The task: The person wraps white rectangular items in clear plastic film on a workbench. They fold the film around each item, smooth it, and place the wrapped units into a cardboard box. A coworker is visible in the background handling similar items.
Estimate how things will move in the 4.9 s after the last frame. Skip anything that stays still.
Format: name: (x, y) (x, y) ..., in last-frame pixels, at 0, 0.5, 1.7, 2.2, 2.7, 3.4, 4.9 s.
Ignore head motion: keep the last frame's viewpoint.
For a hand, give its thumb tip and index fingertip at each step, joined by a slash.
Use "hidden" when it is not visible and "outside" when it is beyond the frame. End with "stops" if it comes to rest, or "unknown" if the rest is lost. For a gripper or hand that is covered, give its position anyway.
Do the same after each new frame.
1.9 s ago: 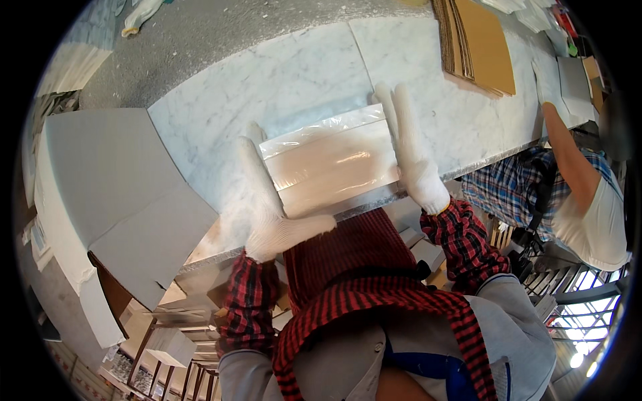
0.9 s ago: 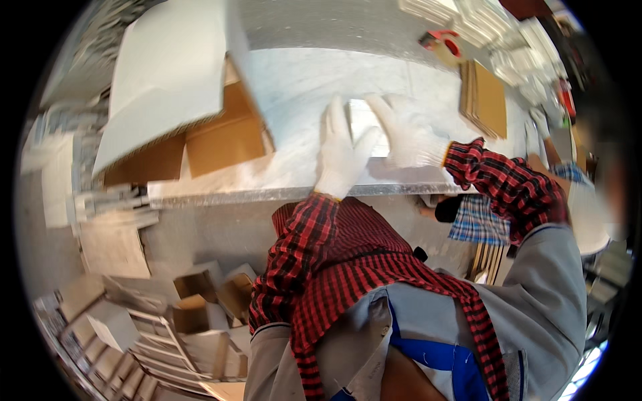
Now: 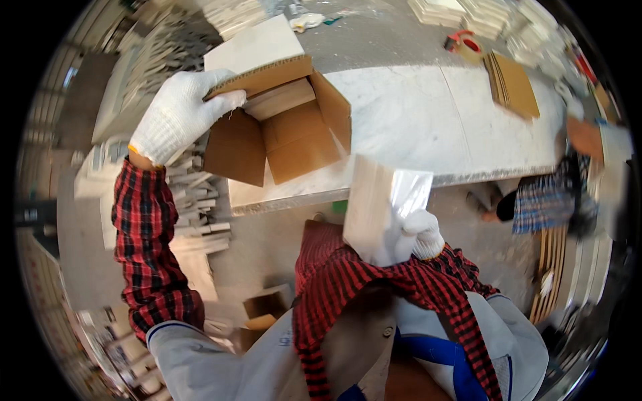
plastic-wrapped bundle of white tiles: (386, 206) (316, 157) (314, 104) (296, 114) (298, 108) hidden (294, 155)
open cardboard box, white outside: (277, 112) (294, 120) (297, 124) (284, 124) (279, 124) (261, 119) (276, 132)
left hand: (236, 97)/(230, 86) (270, 112)/(268, 100) (270, 118)/(270, 104) (262, 114)/(263, 106) (253, 111)/(257, 106) (182, 92)/(200, 78) (213, 133)/(194, 110)
right hand: (405, 223)/(377, 191) (322, 175)/(320, 143) (266, 120)/(268, 111) (250, 139)/(262, 133) (252, 142)/(258, 142) (272, 111)/(277, 114) (373, 104)/(357, 88)

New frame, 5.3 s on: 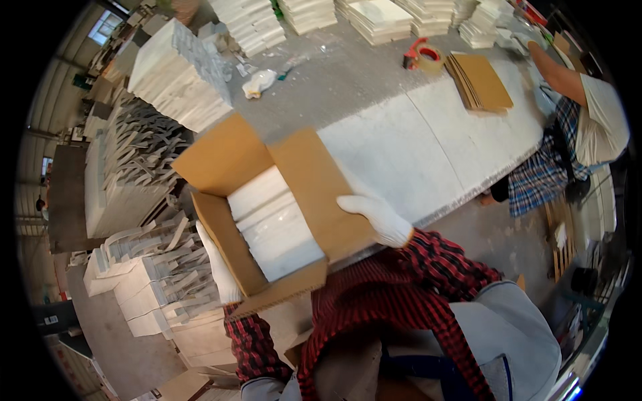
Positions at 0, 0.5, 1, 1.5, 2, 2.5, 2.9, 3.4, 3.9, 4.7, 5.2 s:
brown cardboard sheet: (483, 80) (483, 80) (470, 74) (471, 72) (471, 79) (480, 69) (435, 67) (264, 223) (267, 212) (264, 223) (264, 223)
clear plastic film sheet: (311, 53) (311, 53) (311, 53) (311, 53) (311, 53) (311, 53) (311, 53) (311, 53) (311, 53) (311, 53) (328, 78)
left hand: (208, 236)/(225, 223) (200, 267)/(180, 237) (307, 299)/(278, 273) (329, 257)/(337, 215) (336, 247)/(337, 207) (339, 245)/(344, 203) (350, 238)/(350, 203) (372, 239)/(366, 238) (381, 245)/(374, 236) (441, 202)/(438, 181) (374, 145)/(362, 144)
right hand: (339, 201)/(327, 162) (390, 146)/(393, 122) (465, 85)/(486, 66) (472, 88)/(485, 58) (479, 123)/(476, 81) (488, 90)/(485, 73) (474, 83)/(453, 54) (261, 270)/(260, 257) (292, 254)/(283, 248) (348, 85)/(341, 49) (347, 55)/(346, 68)

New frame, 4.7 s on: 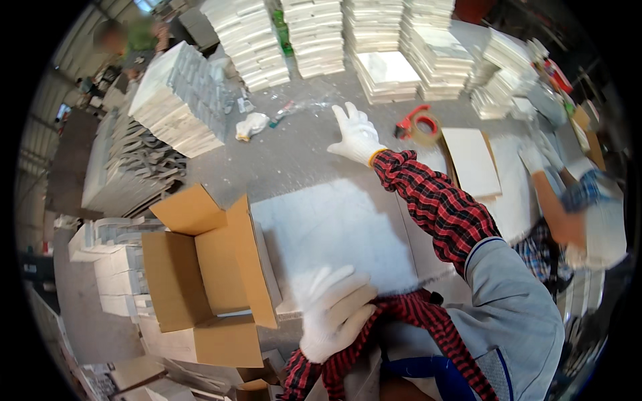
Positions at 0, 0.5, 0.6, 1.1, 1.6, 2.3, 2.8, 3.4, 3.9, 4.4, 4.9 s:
clear plastic film sheet: (313, 104) (315, 138) (336, 180) (370, 246) (381, 268) (386, 286) (392, 287) (373, 253) (373, 248) (378, 241) (372, 228)
left hand: (367, 307)/(368, 289) (328, 231)/(326, 218) (314, 209)/(330, 198) (296, 245)/(330, 219) (363, 246)/(367, 237) (381, 317)/(391, 313) (391, 313)/(396, 309) (366, 257)/(365, 248) (350, 232)/(335, 218) (347, 225)/(336, 207) (370, 237)/(363, 218)
right hand: (333, 150)/(335, 109) (335, 121)/(333, 133) (371, 152)/(365, 165) (420, 250)/(417, 245) (410, 303)/(411, 296) (421, 315)/(415, 300) (419, 308)/(421, 302) (395, 231)/(387, 231) (387, 211)/(387, 209) (394, 202)/(395, 187) (373, 251)/(362, 228)

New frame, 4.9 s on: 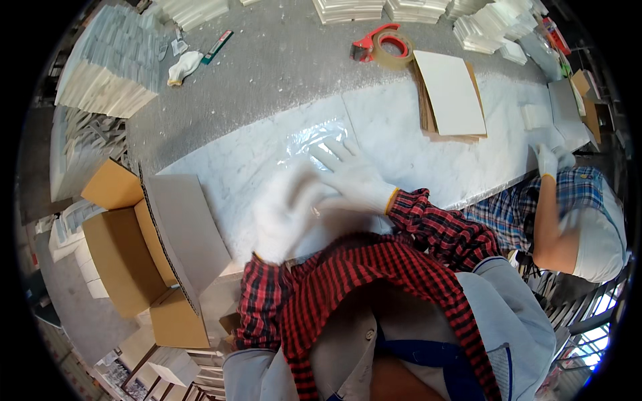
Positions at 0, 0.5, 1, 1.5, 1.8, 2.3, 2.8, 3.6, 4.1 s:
clear plastic film sheet: (323, 170) (314, 171) (314, 171) (314, 171) (314, 171) (314, 171) (314, 171) (319, 180) (324, 201)
small stack of white rectangular tiles: hidden outside outside outside (299, 37) (333, 202) (325, 196) stops
left hand: (313, 188)/(303, 164) (318, 168)/(315, 155) (323, 173)/(320, 161) (322, 173)/(320, 161) (316, 176)/(315, 155) (290, 153)/(280, 123) (296, 157)/(273, 121) (286, 160)/(274, 148) (289, 183)/(284, 181)
right hand: (325, 198)/(309, 172) (332, 3)/outside outside (321, 11)/outside (311, 62)/(290, 21) (329, 216)/(306, 202) (340, 212)/(314, 193) (332, 206)/(309, 194) (333, 165)/(315, 147)

